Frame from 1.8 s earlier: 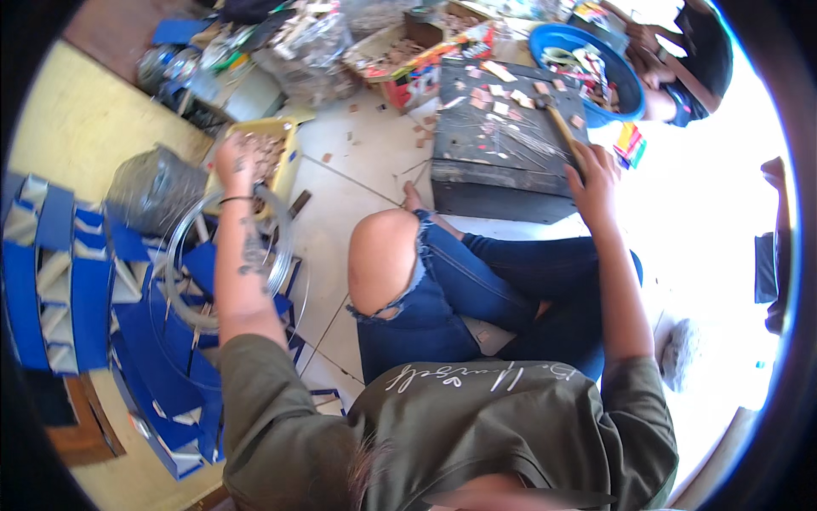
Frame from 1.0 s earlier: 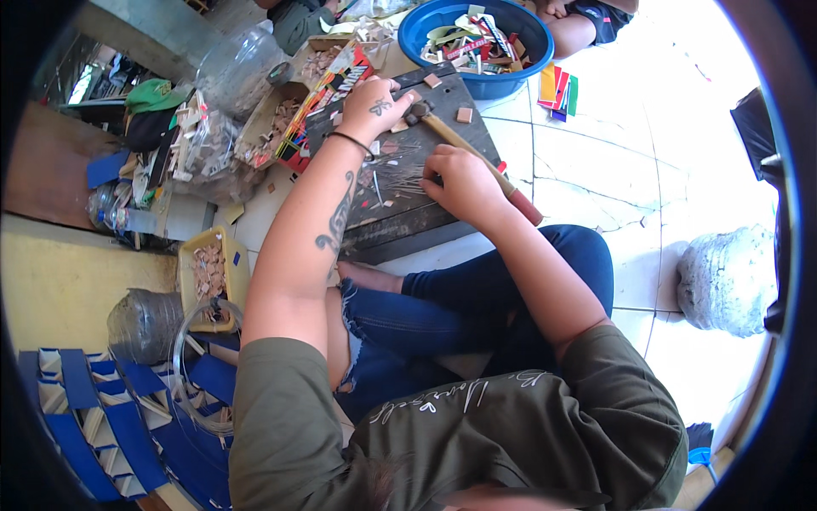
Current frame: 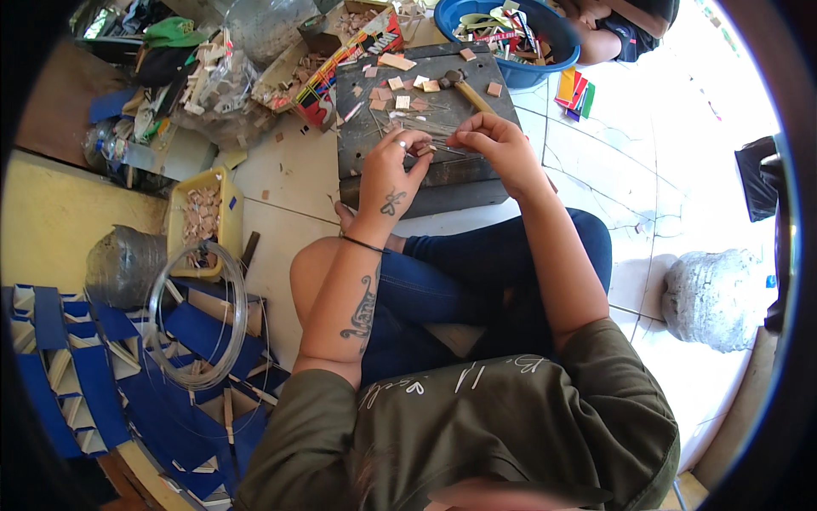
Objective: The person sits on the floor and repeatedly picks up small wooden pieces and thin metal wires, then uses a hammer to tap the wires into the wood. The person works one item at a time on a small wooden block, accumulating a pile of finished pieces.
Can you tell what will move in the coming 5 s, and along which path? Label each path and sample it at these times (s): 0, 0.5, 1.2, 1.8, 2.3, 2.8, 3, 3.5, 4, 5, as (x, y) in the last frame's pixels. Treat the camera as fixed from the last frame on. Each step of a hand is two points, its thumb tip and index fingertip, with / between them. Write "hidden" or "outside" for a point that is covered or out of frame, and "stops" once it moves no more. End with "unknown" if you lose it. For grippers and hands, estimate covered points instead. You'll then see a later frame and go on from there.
wooden-handled hammer: (484, 107) (484, 107) (484, 107) (484, 107) (484, 107) (484, 107) (484, 107) (511, 119) (518, 183) (515, 176)
small wooden square: (425, 149) (443, 162) (452, 160) (456, 160) (458, 160) (456, 153) (460, 149) stops
short thin metal wire: (442, 138) (456, 157) (465, 150) (461, 154) (461, 154) (458, 148) (463, 146) hidden hidden hidden
left hand: (429, 156)/(427, 139) (445, 167)/(448, 153) (453, 167)/(451, 158) (454, 168)/(449, 159) (457, 165)/(452, 158) (461, 158)/(456, 151) (462, 156)/(458, 153) stops
right hand: (460, 135)/(456, 133) (463, 143)/(459, 136) (466, 138)/(469, 137) (460, 150)/(468, 147) (462, 151)/(468, 147) (460, 150)/(466, 146) (471, 142)/(486, 125) (536, 158)/(530, 133) (560, 223)/(546, 177) (556, 225)/(544, 182)

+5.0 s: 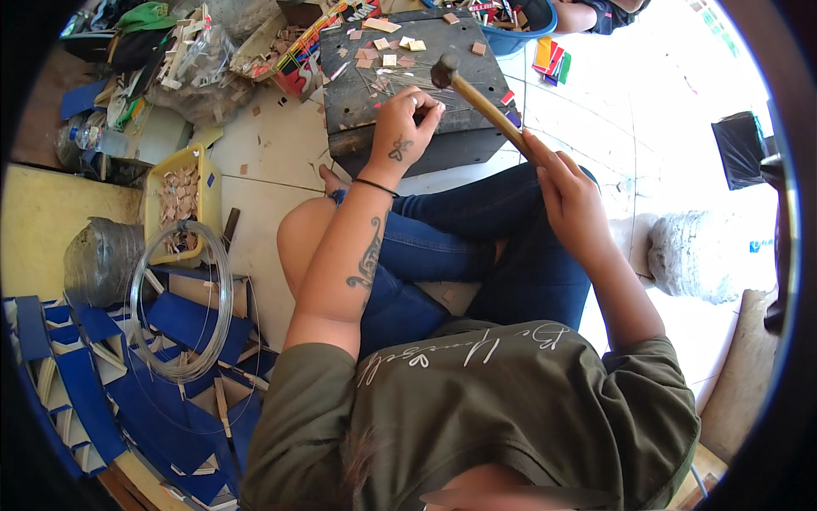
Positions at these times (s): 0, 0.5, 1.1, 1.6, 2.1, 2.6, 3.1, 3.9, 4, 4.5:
wooden-handled hammer: (499, 121) (492, 129) (494, 68) (498, 95) stops
small wooden square: (438, 103) (433, 103) (376, 96) hidden hidden hidden hidden hidden hidden hidden
small wooden square: (451, 18) (451, 18) (451, 18) (451, 18) (451, 18) (433, 18) (412, 20) (430, 115) stops
left hand: (443, 107)/(436, 110) (440, 107)/(434, 110) (377, 96)/(375, 101) (175, 212)/(170, 210) (270, 61)/(267, 39) (434, 27)/(451, 18) (405, 29)/(404, 16) (432, 123)/(426, 113) stops
right hand: (542, 172)/(528, 127) (528, 167)/(513, 127) (516, 109)/(509, 78) (429, 101)/(432, 84) (420, 87)/(414, 78) (408, 100)/(406, 97) (420, 102)/(416, 94) (445, 97)/(445, 91) (443, 99)/(446, 92) (439, 105)/(445, 99)

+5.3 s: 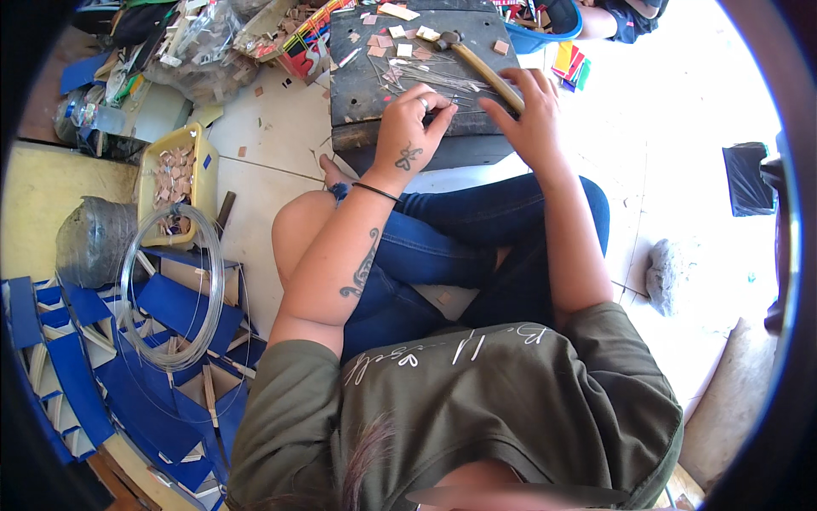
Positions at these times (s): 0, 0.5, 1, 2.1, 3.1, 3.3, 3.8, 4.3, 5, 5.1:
wooden-handled hammer: (503, 89) (523, 99) (519, 145) (519, 136) (496, 71) stops
small wooden square: (500, 47) (500, 47) (500, 47) (500, 47) (500, 47) (500, 47) (496, 49) (479, 35) (445, 116) (445, 117)
left hand: (451, 110)/(447, 108) (452, 109)/(445, 111) (451, 109)/(445, 110) (451, 110)/(445, 111) (175, 155)/(162, 145) (249, 80)/(241, 56) (489, 49)/(496, 33) (470, 42)/(473, 35) (444, 125)/(438, 114) (444, 126)/(439, 117)
right hand: (491, 98)/(502, 78) (542, 154)/(534, 127) (551, 204)/(548, 159) (553, 199)/(552, 154) (446, 90)/(449, 80) (441, 85)/(444, 84) (450, 107)/(450, 97) (468, 99)/(464, 100) (468, 92)/(467, 85) (467, 93)/(467, 87)

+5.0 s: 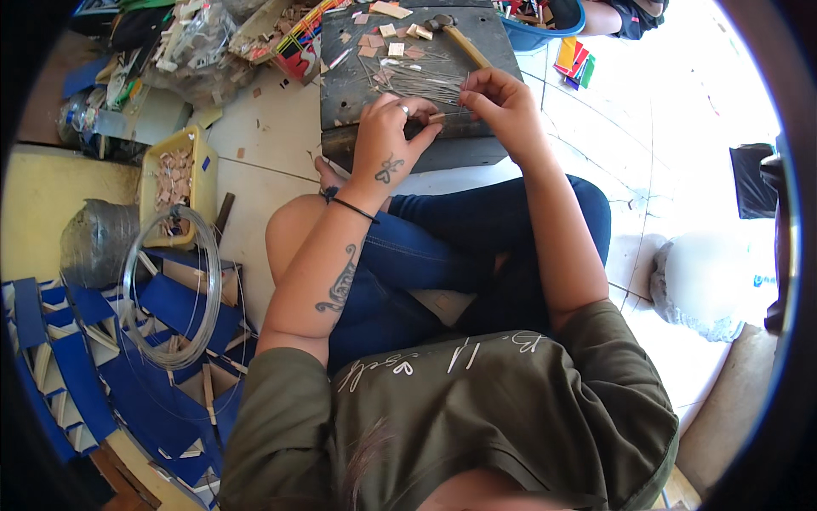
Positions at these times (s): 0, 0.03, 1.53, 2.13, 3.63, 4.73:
wooden-handled hammer: (481, 63) (481, 63) (481, 63) (504, 98) (502, 131) (489, 74)
left hand: (437, 126)/(431, 116) (437, 127)/(431, 118) (445, 115)/(439, 113) (447, 112)/(440, 115) (446, 113)/(439, 115) (247, 135)/(249, 131)
right hand: (461, 91)/(461, 85) (460, 93)/(460, 87) (458, 101)/(471, 84) (540, 156)/(530, 121) (553, 200)/(540, 150) (659, 133)/(685, 120)

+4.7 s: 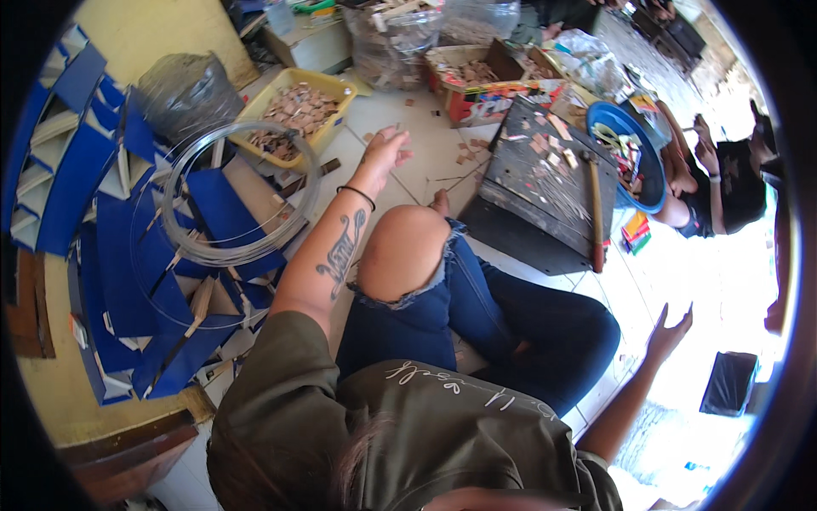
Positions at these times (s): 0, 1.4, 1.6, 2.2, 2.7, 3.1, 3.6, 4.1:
large clear plastic jug: (670, 454) (639, 412) (626, 418) (628, 415) (640, 390) (636, 399) stops
left hand: (403, 131)/(397, 127) (583, 402)/(604, 410) (579, 412)/(586, 415) (580, 413)/(585, 413) (585, 430)/(587, 424) (584, 435)/(585, 430) (587, 436)/(585, 430) (608, 424)/(607, 418)
right hand: (672, 306)/(694, 303) (572, 425)/(574, 428) (575, 430)/(569, 429) (591, 346)/(602, 343) (592, 365)/(600, 362) (594, 372)/(601, 369) (599, 374)/(603, 371) (625, 377)/(623, 372)

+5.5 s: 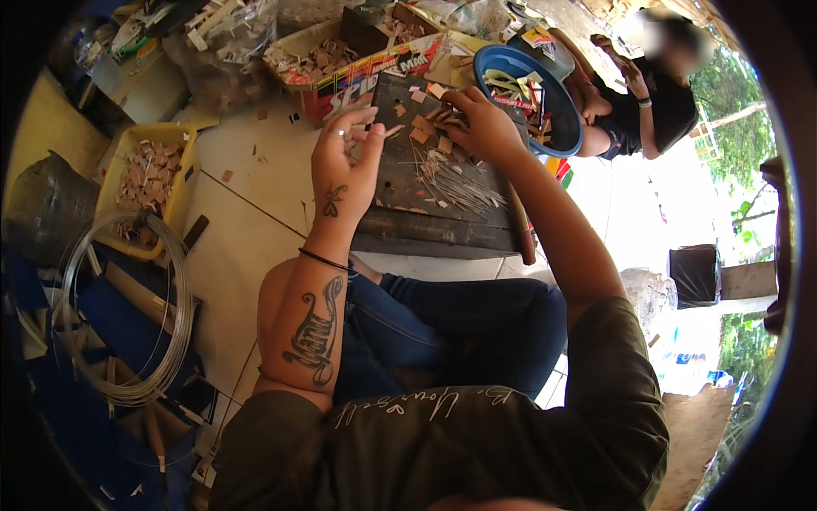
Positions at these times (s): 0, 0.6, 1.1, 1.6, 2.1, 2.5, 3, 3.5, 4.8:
wooden-handled hammer: (516, 198) (516, 198) (516, 198) (516, 198) (516, 198) (516, 198) (516, 198) (516, 198) (537, 180)
small wooden square: (392, 132) (391, 131) (394, 131) (426, 150) (456, 168) (449, 217) (456, 217) stops
short thin metal wire: hidden hidden hidden hidden hidden (482, 197) (467, 216) (466, 215) hidden
left hand: (379, 128)/(372, 112) (388, 140)/(382, 129) (394, 151)/(387, 138) (456, 163)/(451, 151) (454, 178)/(452, 168) (447, 223)/(449, 215) (452, 224)/(452, 216) (452, 225)/(452, 217) (460, 213)/(455, 215)
right hand: (449, 131)/(444, 98) (479, 134)/(482, 109) (460, 189)/(464, 182) (461, 191)/(464, 180) (492, 189)/(497, 184) (482, 202)/(485, 190) (473, 209)/(478, 205) (469, 212)/(476, 206) (534, 207)/(532, 189)

